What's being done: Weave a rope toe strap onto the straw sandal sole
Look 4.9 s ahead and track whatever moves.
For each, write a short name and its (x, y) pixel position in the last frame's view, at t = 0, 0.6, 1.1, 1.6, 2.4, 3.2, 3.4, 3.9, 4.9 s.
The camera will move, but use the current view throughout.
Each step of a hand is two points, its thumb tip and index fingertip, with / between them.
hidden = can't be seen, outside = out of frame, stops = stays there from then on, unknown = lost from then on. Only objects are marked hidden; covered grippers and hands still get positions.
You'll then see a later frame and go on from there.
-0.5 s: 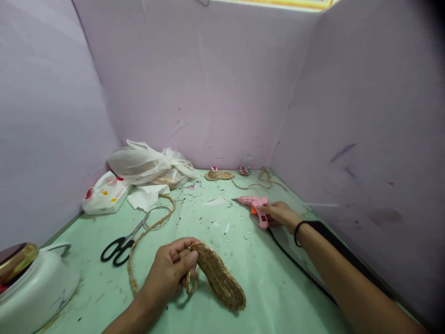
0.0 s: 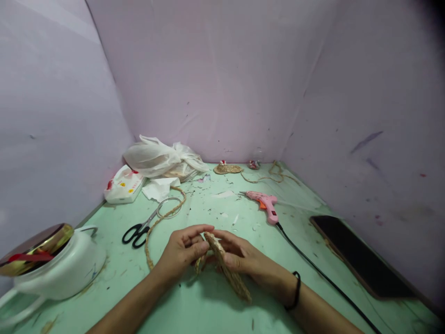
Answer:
straw sandal sole with rope toe strap: (226, 265) (229, 260) (228, 261) (229, 268) (227, 270) (226, 272) (226, 273) (233, 260) (234, 257)
left hand: (213, 244)/(213, 232) (203, 245)/(200, 245) (207, 247)/(204, 249) (210, 249)/(209, 251) (215, 250)/(208, 254) (212, 255)/(202, 253) (214, 254)/(202, 251) (199, 226)/(198, 231) (209, 241)/(208, 243)
right hand: (225, 261)/(206, 235) (228, 271)/(211, 234) (228, 268)/(209, 238) (224, 265)/(204, 246) (220, 269)/(203, 242) (215, 277)/(204, 249) (214, 278)/(202, 250) (229, 234)/(215, 240) (229, 230)/(223, 240)

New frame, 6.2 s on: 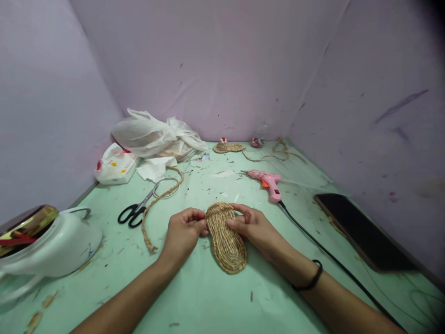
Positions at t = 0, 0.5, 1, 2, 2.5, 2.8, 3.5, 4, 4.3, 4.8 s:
left hand: (210, 222)/(206, 219) (211, 225)/(203, 217) (210, 223)/(202, 217) (208, 222)/(201, 219) (207, 220)/(198, 217) stops
right hand: (225, 223)/(225, 208) (229, 217)/(230, 206) (229, 218)/(231, 210) (227, 218)/(231, 210) (226, 217)/(231, 211) (227, 216)/(231, 209) (227, 216)/(228, 207) (228, 217)/(230, 203) (230, 218)/(234, 194) (229, 216)/(226, 205)

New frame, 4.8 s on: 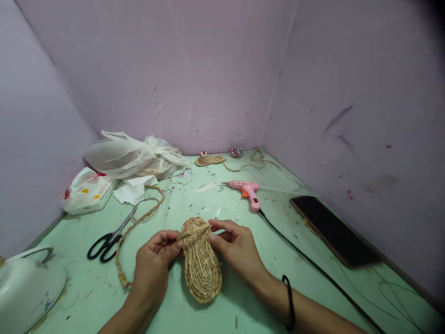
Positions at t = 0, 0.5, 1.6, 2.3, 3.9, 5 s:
straw sandal sole with rope toe strap: (200, 260) (202, 259) (204, 258) (212, 259) (197, 234) (200, 230)
left hand: (186, 244)/(175, 237) (187, 246)/(178, 240) (186, 244)/(181, 239) (186, 245)/(182, 243) (179, 240)/(177, 247) unknown
right hand: (207, 235)/(205, 223) (208, 237)/(206, 224) (205, 236)/(199, 237) (207, 239)/(203, 243) (209, 226)/(211, 217) (212, 233)/(217, 228)

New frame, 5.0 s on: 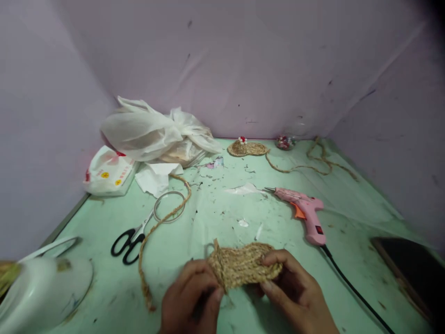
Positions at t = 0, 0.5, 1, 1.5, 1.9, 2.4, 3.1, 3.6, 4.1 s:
straw sandal sole with rope toe strap: (243, 264) (254, 269) (258, 258) (256, 260) (250, 258) (247, 252) (245, 247) (252, 259) (248, 263)
right hand: (265, 281)/(268, 270) (270, 282)/(275, 267) (271, 272)/(279, 261) (264, 278)/(273, 272) (258, 272)/(268, 267) (253, 266)/(265, 256) (255, 270)/(262, 259) (260, 286)/(265, 279) (258, 291)/(264, 286)

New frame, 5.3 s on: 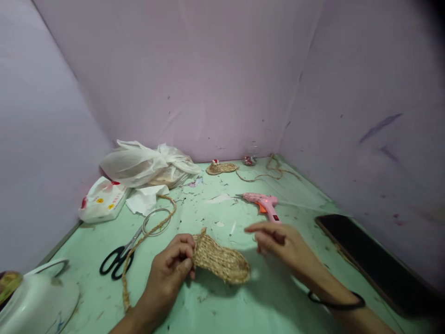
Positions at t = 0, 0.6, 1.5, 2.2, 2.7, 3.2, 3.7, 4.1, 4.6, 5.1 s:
straw sandal sole with rope toe strap: (220, 261) (235, 277) (231, 280) (229, 284) (224, 287) (224, 288) (223, 294) (220, 290) (225, 292) (233, 297)
left hand: (194, 259)/(193, 268) (209, 256)/(206, 257) (211, 260)/(209, 259) (212, 261)/(209, 260) (210, 260)/(205, 260) (207, 257)/(204, 258) (202, 266)/(204, 267) (197, 268)/(201, 267) (206, 263)/(202, 264) (212, 270)/(209, 272)
right hand: (247, 242)/(243, 236) (233, 250)/(234, 234) (230, 254)/(237, 244) (230, 258)/(237, 248) (227, 261)/(236, 252) (226, 261)/(235, 251) (226, 267)/(236, 257) (228, 270)/(237, 261) (227, 261)/(231, 254) (233, 269)/(231, 281)

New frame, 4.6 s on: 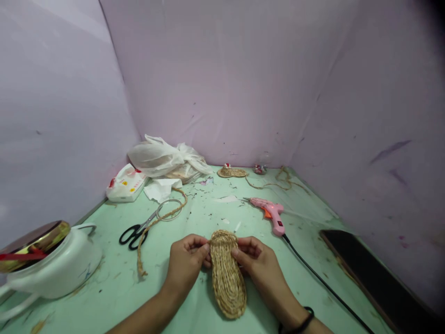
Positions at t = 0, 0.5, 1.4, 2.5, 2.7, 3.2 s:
pink hot glue gun: (272, 210) (272, 210) (272, 210) (283, 247) (284, 247) (285, 251)
straw sandal sole with rope toe strap: (227, 274) (233, 279) (228, 286) stops
left hand: (213, 246)/(209, 247) (218, 251)/(214, 253) (220, 243)/(224, 243) stops
right hand: (231, 249)/(234, 245) (235, 258)/(232, 268) (248, 243)/(256, 260) (281, 270)/(276, 260) (287, 265)/(274, 258) (288, 273)/(278, 259)

